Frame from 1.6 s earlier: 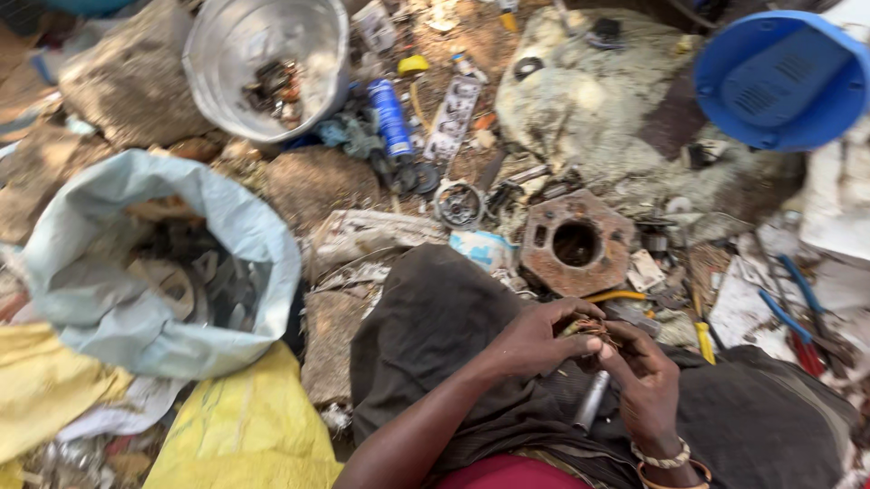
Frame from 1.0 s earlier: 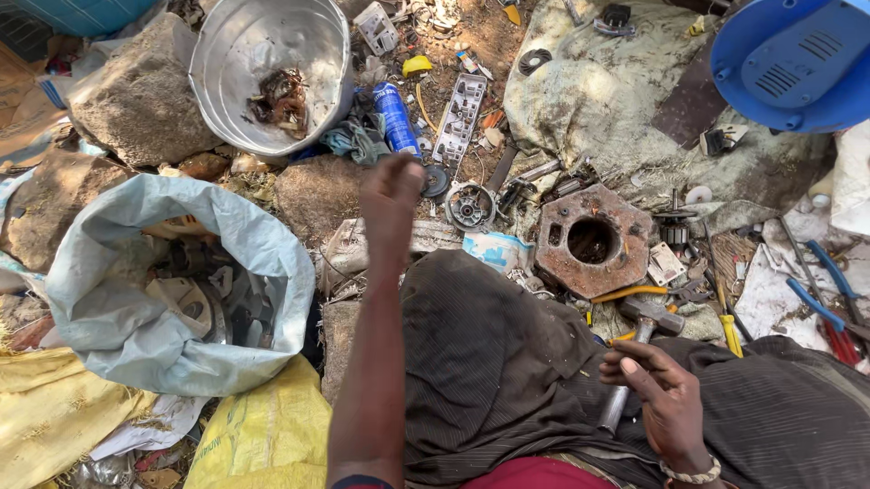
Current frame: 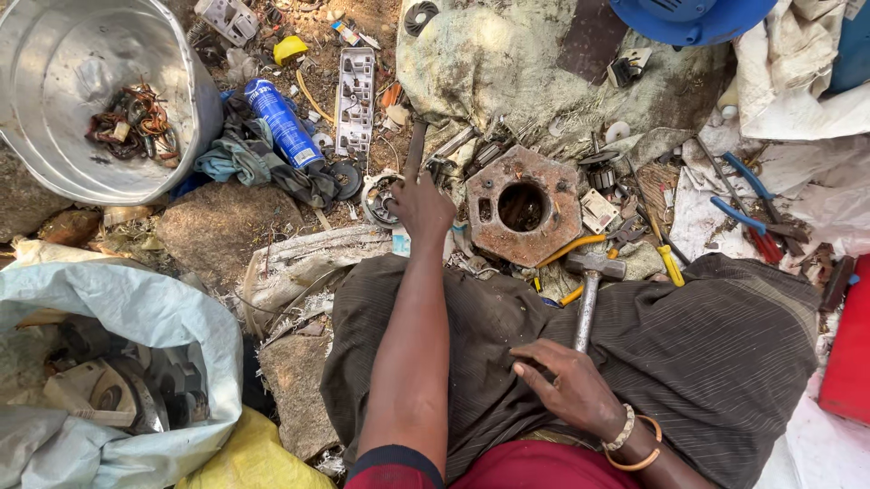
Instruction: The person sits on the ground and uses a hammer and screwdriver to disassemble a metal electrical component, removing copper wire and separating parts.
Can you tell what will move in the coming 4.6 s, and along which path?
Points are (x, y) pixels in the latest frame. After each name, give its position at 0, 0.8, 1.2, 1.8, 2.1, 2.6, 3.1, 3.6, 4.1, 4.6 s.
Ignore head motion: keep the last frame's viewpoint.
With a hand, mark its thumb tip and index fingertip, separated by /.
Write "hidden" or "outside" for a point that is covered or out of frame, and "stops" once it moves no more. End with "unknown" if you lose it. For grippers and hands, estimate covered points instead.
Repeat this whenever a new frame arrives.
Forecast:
round metal motor housing: (382, 198) (378, 196) (389, 200) (538, 228) (524, 232) stops
steel-handled hammer: (589, 299) (589, 299) (589, 299) (589, 299) (589, 299) (582, 310) (588, 312) (580, 310) stops
round steel punch: (453, 143) (453, 143) (453, 143) (453, 143) (453, 143) (461, 138) (410, 116) (408, 153) (372, 120) (588, 159)
flat dark chisel: (415, 149) (415, 149) (415, 149) (415, 149) (415, 149) (415, 149) (400, 107) (412, 136) (376, 124) (676, 167)
left hand: (439, 199)/(425, 178) (414, 195)/(404, 158) (401, 209)/(393, 208) (498, 212)/(493, 206) (477, 210)/(472, 206) (450, 147)/(450, 139) (429, 125)/(407, 112) (410, 164)/(389, 146) (379, 130)/(363, 123) (577, 166)/(571, 170)
right hand: (515, 368)/(512, 349) (531, 387)/(529, 371) (546, 384)/(542, 367) (556, 367)/(552, 353) (564, 361)/(566, 347) (555, 387)/(570, 344) (560, 377)/(570, 347) (555, 380)/(556, 347) (542, 373)/(544, 344) (538, 366)/(548, 324)

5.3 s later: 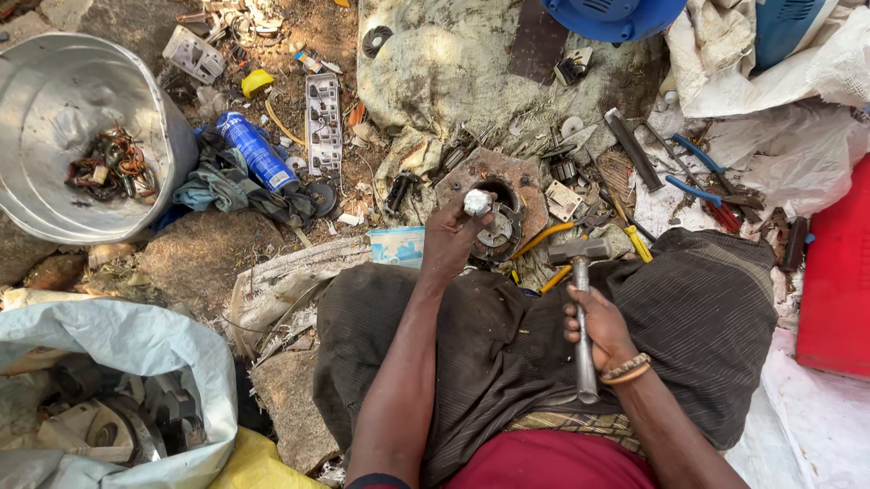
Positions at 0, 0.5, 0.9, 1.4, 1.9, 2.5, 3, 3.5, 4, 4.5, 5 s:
steel-handled hammer: (582, 299) (789, 252) (626, 252) (627, 297) (651, 276) (769, 211) (660, 206) (629, 303) (621, 300) (610, 278) (613, 304)
round steel punch: (477, 205) (521, 207) (483, 182) (501, 210) (491, 181) (507, 180) (500, 192) (494, 201) (522, 237) (519, 229) (450, 194)
left hand: (491, 220)/(489, 196) (525, 225)/(522, 195) (498, 200)/(498, 184) (508, 221)/(496, 204) (504, 193)/(508, 174) (521, 191)/(523, 173) (508, 208)/(510, 190) (506, 217)/(504, 190) (524, 250)/(530, 222) (517, 242)/(521, 215) (458, 192)/(453, 173)
right hand: (570, 287)/(564, 283) (739, 252)/(719, 231) (608, 272)/(607, 268) (613, 309)/(607, 296) (638, 300)/(632, 284) (750, 258)/(741, 228) (643, 241)/(644, 243) (622, 315)/(612, 308) (613, 317)/(606, 304) (583, 290)/(604, 280) (606, 315)/(600, 309)

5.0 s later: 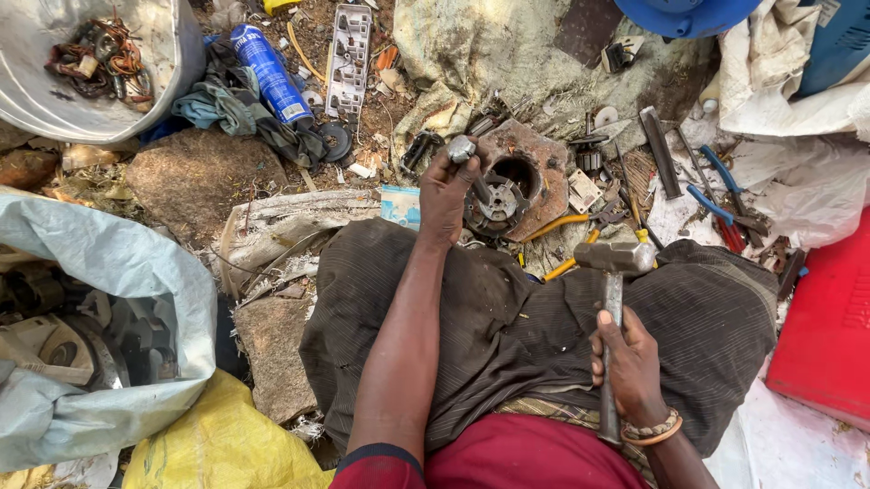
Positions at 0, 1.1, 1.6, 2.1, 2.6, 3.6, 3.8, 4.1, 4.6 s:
round metal motor housing: (496, 204) (496, 204) (496, 204) (496, 204) (469, 125) (449, 162) (442, 165) (411, 147) (473, 212)
steel-handled hammer: (612, 304) (666, 192) (654, 281) (570, 298) stops
round steel punch: (469, 166) (517, 175) (498, 169) hidden hidden (420, 192) stops
left hand: (478, 165)/(476, 144) (523, 198)/(524, 176) (512, 189)/(509, 157) (455, 163)/(420, 131) (451, 157)/(430, 139) (452, 147)/(448, 152) (450, 142)/(454, 144) (411, 142)/(439, 135) (454, 179)/(486, 173)
right hand: (602, 315)/(595, 308) (617, 206)/(624, 178) (640, 296)/(629, 295) (551, 277)/(545, 284) (567, 295)/(578, 275) (602, 208)/(579, 182) (462, 318)/(487, 222) (530, 280)/(526, 249) (521, 200)/(536, 181)

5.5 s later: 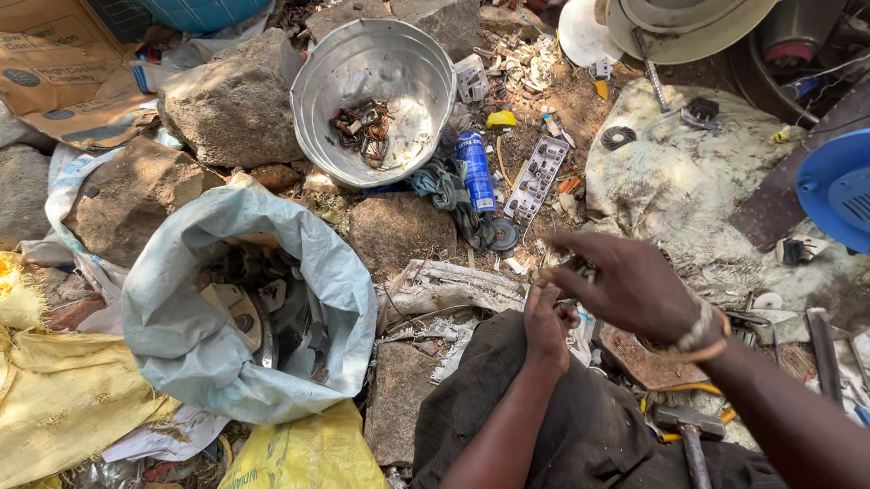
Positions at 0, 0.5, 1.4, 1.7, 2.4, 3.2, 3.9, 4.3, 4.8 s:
yellow-handled screwdriver: (784, 434) (784, 434) (784, 434) (784, 434) (784, 434) (765, 402) (752, 472) (760, 487) (763, 483)
dark motor bracket assembly: (572, 265) (572, 265) (572, 265) (565, 260) (565, 333) (563, 352) (596, 341) stops
left hand: (553, 283)/(558, 277) (549, 281)/(551, 275) (524, 273)/(521, 269) (525, 274)/(523, 270) (563, 298)/(556, 315) (534, 317)/(560, 326) (573, 301)/(596, 314) (572, 302)/(599, 318) (577, 303)/(601, 319)
right hand: (558, 279)/(556, 245) outside (632, 264)/(647, 240) (572, 251)/(572, 249) (660, 363)/(675, 340) (756, 401)/(770, 398) (752, 479)/(759, 463) outside/(773, 478) outside/(777, 481)

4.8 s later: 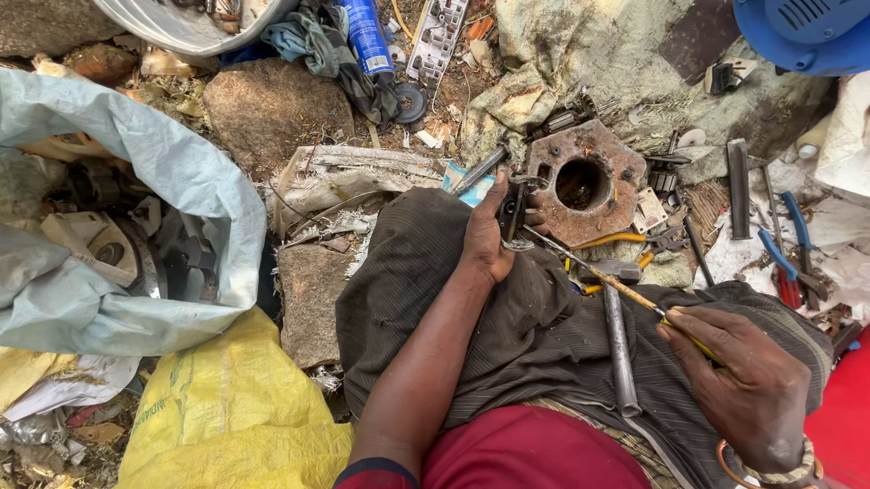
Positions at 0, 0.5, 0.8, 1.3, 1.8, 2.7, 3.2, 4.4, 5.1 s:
yellow-handled screwdriver: (666, 316) (674, 304) (671, 302) (655, 305) (638, 279) (645, 242) (629, 218) (671, 234) (645, 234)
right hand: (670, 333)/(677, 313) (680, 329)/(679, 306) (681, 330)/(670, 306) (648, 318)/(655, 282) (664, 305)/(634, 269) (578, 224)/(591, 210) (576, 223)/(592, 195) (601, 231)/(616, 222) (581, 231)/(604, 201)

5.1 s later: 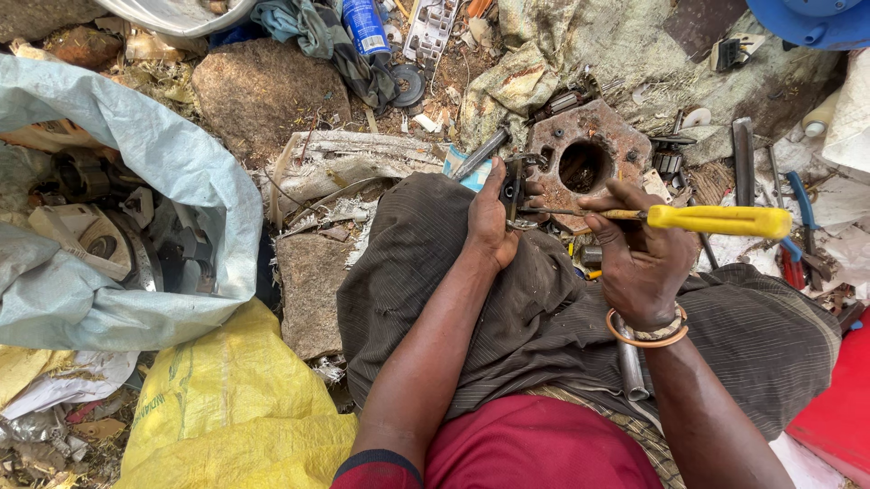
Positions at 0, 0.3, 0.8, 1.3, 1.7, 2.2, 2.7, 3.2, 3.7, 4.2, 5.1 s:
yellow-handled screwdriver: (654, 216) (651, 216) (609, 220) (582, 214) (611, 216) (650, 231) (634, 237) (641, 230) (625, 208) (565, 232) (617, 208)
dark motor bracket assembly: (517, 189) (518, 188) (500, 198) (485, 199) (500, 197) (517, 192) (516, 191) (520, 190) (516, 190) (490, 200) (515, 190)
left hand: (494, 164)/(529, 171) (494, 163)/(526, 170) (478, 168)/(509, 175) (460, 168)/(493, 177) (481, 166)/(511, 174) (494, 164)/(529, 173) (489, 165)/(529, 170) (489, 169)/(531, 168) (484, 171)/(523, 173) (465, 178)/(500, 179) (488, 170)/(527, 173)
right hand: (587, 215)/(611, 183) (580, 214)/(604, 183) (553, 229)/(570, 198) (535, 230)/(547, 191) (564, 219)/(572, 197) (581, 223)/(600, 215) (565, 230)/(587, 220) (561, 224)/(594, 182) (567, 216)/(580, 186) (520, 232)/(531, 210) (563, 217)/(579, 181)

